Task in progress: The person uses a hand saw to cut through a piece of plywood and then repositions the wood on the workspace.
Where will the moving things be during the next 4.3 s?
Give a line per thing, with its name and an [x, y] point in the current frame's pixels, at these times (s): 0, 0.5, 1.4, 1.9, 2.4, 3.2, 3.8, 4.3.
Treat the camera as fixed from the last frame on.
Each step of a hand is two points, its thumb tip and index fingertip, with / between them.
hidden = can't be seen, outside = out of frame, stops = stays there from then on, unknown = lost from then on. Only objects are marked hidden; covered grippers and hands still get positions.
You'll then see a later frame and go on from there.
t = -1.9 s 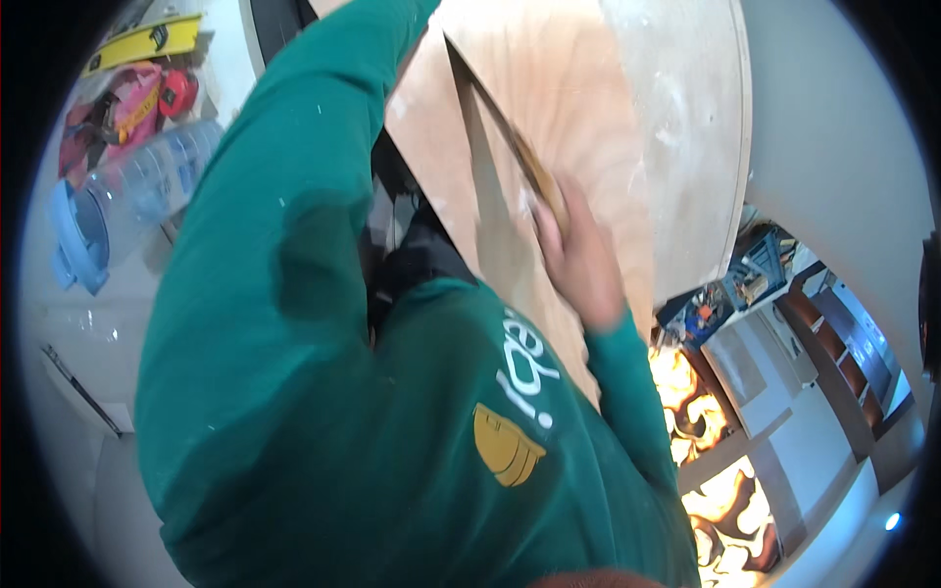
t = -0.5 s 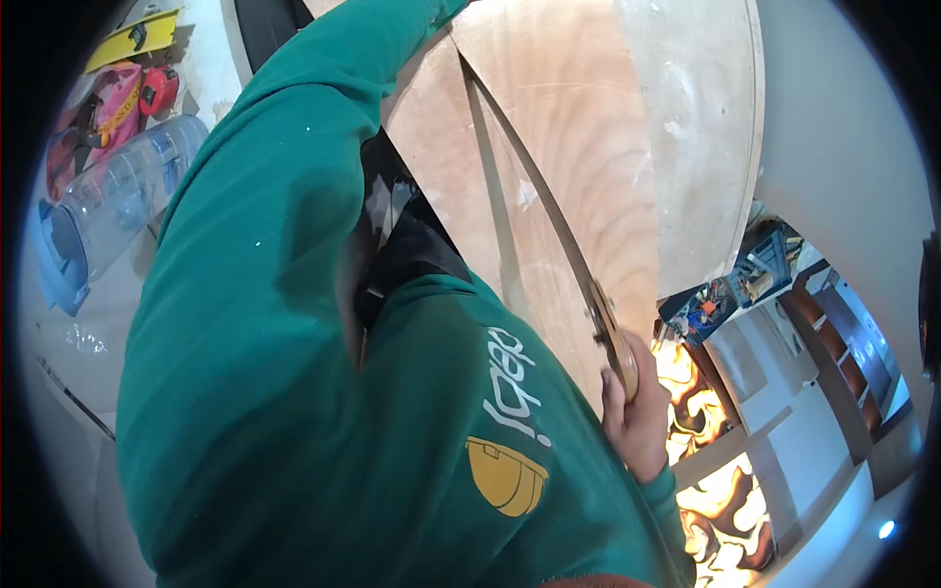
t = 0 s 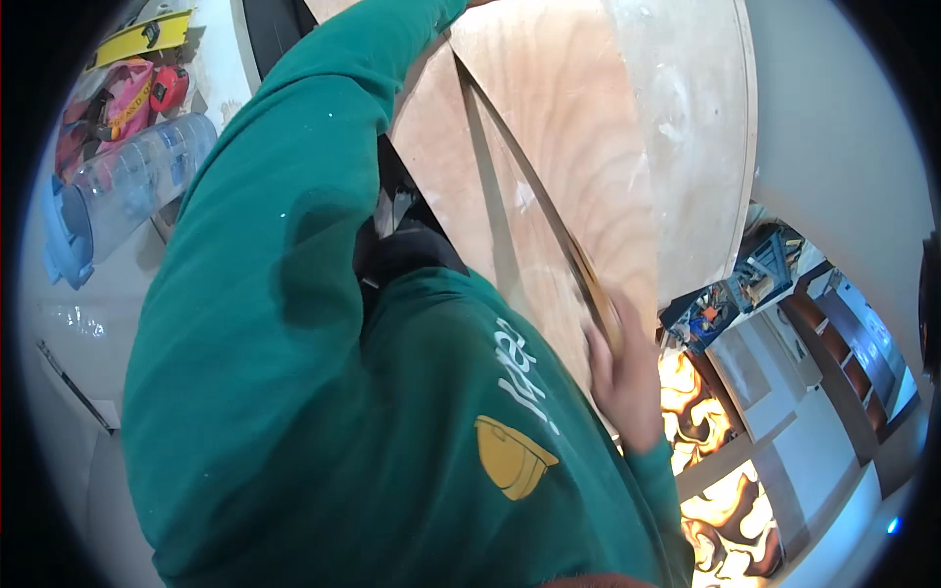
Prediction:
hand saw with wooden handle: [548, 209] [525, 163] [482, 98] [497, 124] [526, 174] [510, 148] [535, 193] [516, 159]
right hand: [583, 318]/[600, 273] [561, 258]/[576, 219] [514, 180]/[530, 150] [539, 214]/[558, 181] [565, 271]/[583, 234] [541, 247]/[556, 213] [561, 294]/[581, 256] [546, 258]/[561, 225]

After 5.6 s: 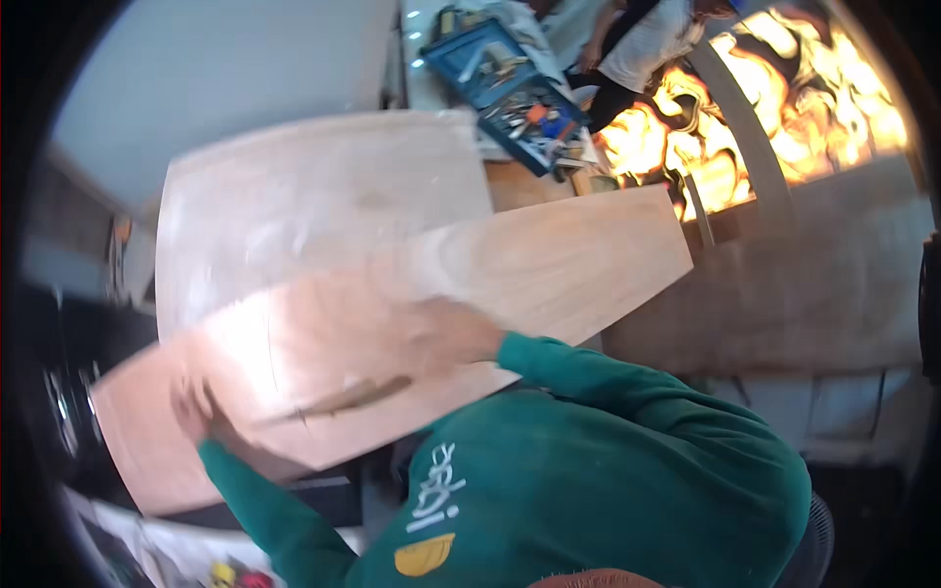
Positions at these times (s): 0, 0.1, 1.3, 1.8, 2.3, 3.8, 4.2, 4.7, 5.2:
hand saw with wooden handle: [326, 404] [326, 404] [261, 390] [276, 384] [272, 381] [290, 339] [283, 336] [258, 352] [263, 376]
long plywood sheet: [390, 335] [390, 335] [419, 284] [372, 314] [405, 287] [359, 285] [344, 284] [399, 290] [407, 301]
left hand: [201, 388]/[187, 375] [199, 445]/[178, 457] [279, 497]/[264, 472] [289, 458]/[271, 459] [252, 471]/[250, 456] [260, 445]/[257, 433] [253, 442]/[252, 434] [229, 451]/[226, 444] [230, 526]/[221, 509]
right hand: [411, 352]/[405, 320] [530, 283]/[541, 261] [550, 290]/[541, 291] [568, 284]/[563, 286] [570, 271]/[566, 272] [597, 231]/[590, 231] [600, 235]/[590, 234] [597, 257]/[590, 255] [601, 248]/[587, 249]

